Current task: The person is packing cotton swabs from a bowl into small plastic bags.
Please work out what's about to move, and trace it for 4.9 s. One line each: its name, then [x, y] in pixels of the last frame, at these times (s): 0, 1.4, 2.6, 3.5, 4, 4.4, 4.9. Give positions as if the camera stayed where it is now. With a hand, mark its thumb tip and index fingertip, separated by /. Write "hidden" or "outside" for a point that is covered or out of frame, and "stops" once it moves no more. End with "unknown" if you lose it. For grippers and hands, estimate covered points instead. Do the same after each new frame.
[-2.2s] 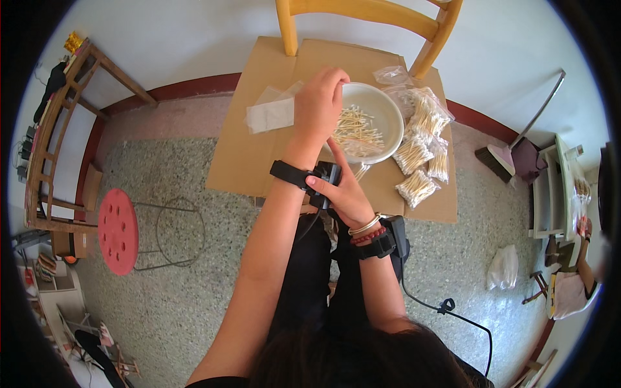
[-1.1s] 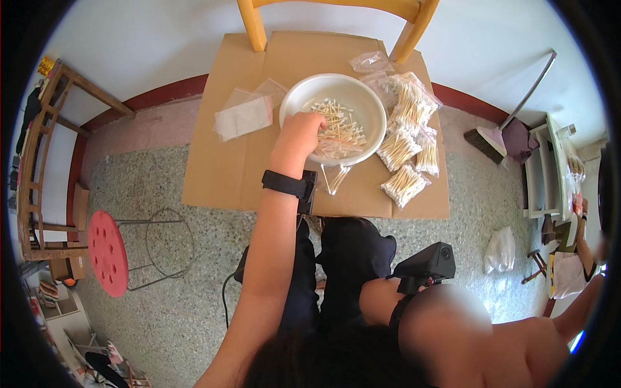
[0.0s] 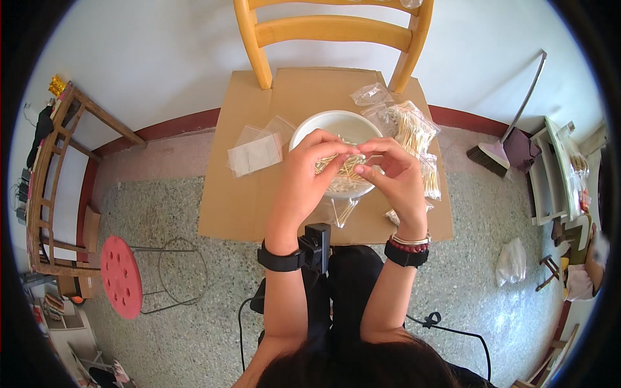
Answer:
small clear zip bag with a few swabs: [344, 202] [344, 202] [344, 202] [331, 199] [331, 198] [334, 193] [331, 190]
wooden cotton swab: [355, 153] [338, 148] [371, 150] [358, 157] [353, 156] [348, 155] [333, 162]
left hand: [344, 159]/[351, 149] [326, 152]/[329, 142] [347, 182]/[348, 174] [335, 177]/[336, 165] [333, 175]/[335, 169] [330, 174]/[328, 168] [328, 168]/[325, 164]
right hand: [358, 168]/[361, 147] [340, 154]/[346, 144] [376, 141]/[381, 128] [360, 148]/[363, 134] [357, 149]/[359, 137] [351, 152]/[354, 136] [338, 165]/[337, 152]

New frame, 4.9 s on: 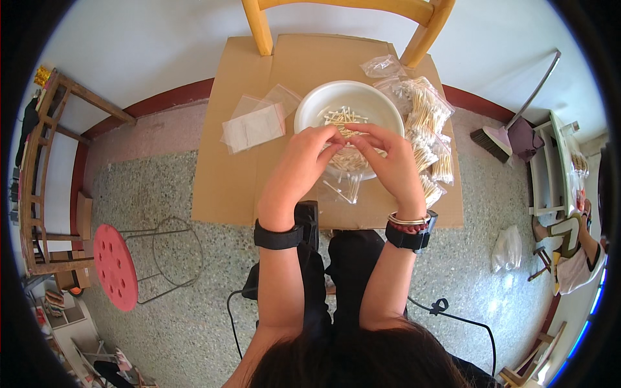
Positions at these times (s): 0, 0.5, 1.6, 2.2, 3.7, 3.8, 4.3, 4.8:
small clear zip bag with a few swabs: [347, 173] [346, 157] [355, 125] [352, 118] [347, 129] [347, 128] [343, 141] [340, 150]
left hand: [342, 146]/[338, 141] [335, 124]/[328, 105] [331, 137]/[327, 133] [328, 124]/[324, 114] [338, 140]/[333, 124] [340, 141]/[335, 123] [349, 159]/[343, 135] [339, 144]/[340, 126]
right hand: [354, 143]/[353, 128] [359, 141]/[356, 121] [387, 122]/[383, 103] [386, 121]/[384, 105] [373, 127]/[386, 107] [372, 127]/[384, 107] [361, 132]/[369, 106] [350, 144]/[353, 117]

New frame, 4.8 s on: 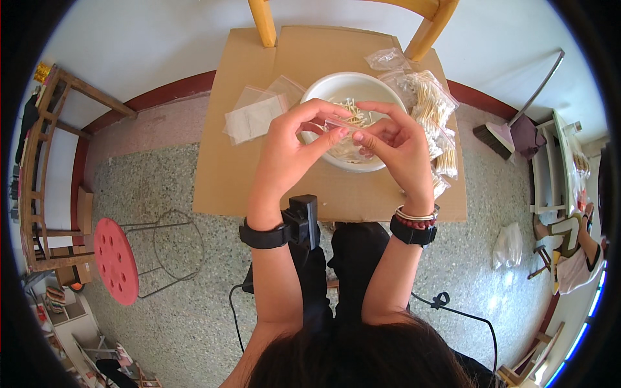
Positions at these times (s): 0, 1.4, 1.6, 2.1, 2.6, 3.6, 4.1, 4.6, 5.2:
small clear zip bag with a few swabs: [346, 140] [348, 173] [344, 143] [332, 149] [340, 160] [343, 178] [341, 165] stops
left hand: [345, 134]/[346, 116] [344, 167]/[339, 154] [355, 164]/[351, 134] [318, 148]/[311, 139] [322, 178]/[321, 155] [321, 179]/[318, 164] [326, 168]/[300, 139] [322, 153]/[293, 118] [376, 129]/[376, 116]
right hand: [356, 134]/[358, 107] [356, 149]/[350, 133] [363, 135]/[356, 115] [375, 142]/[375, 108] [372, 150]/[369, 119] [359, 152]/[359, 115] [358, 129]/[351, 114] [359, 131]/[348, 115] [380, 129]/[423, 72]

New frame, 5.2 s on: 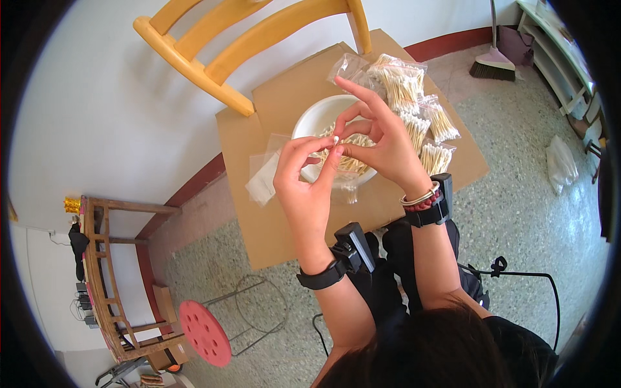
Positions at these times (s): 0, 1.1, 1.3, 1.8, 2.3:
wooden cotton swab: [336, 141] [345, 139] [312, 147] [337, 133] [329, 141]
left hand: [337, 149]/[329, 140] [343, 152]/[337, 144] [331, 150]/[323, 144] [333, 159]/[323, 149] [324, 181]/[315, 171]
right hand: [338, 149]/[337, 80] [343, 152]/[329, 113] [330, 154]/[321, 118] [335, 144]/[329, 111] [330, 146]/[324, 124]

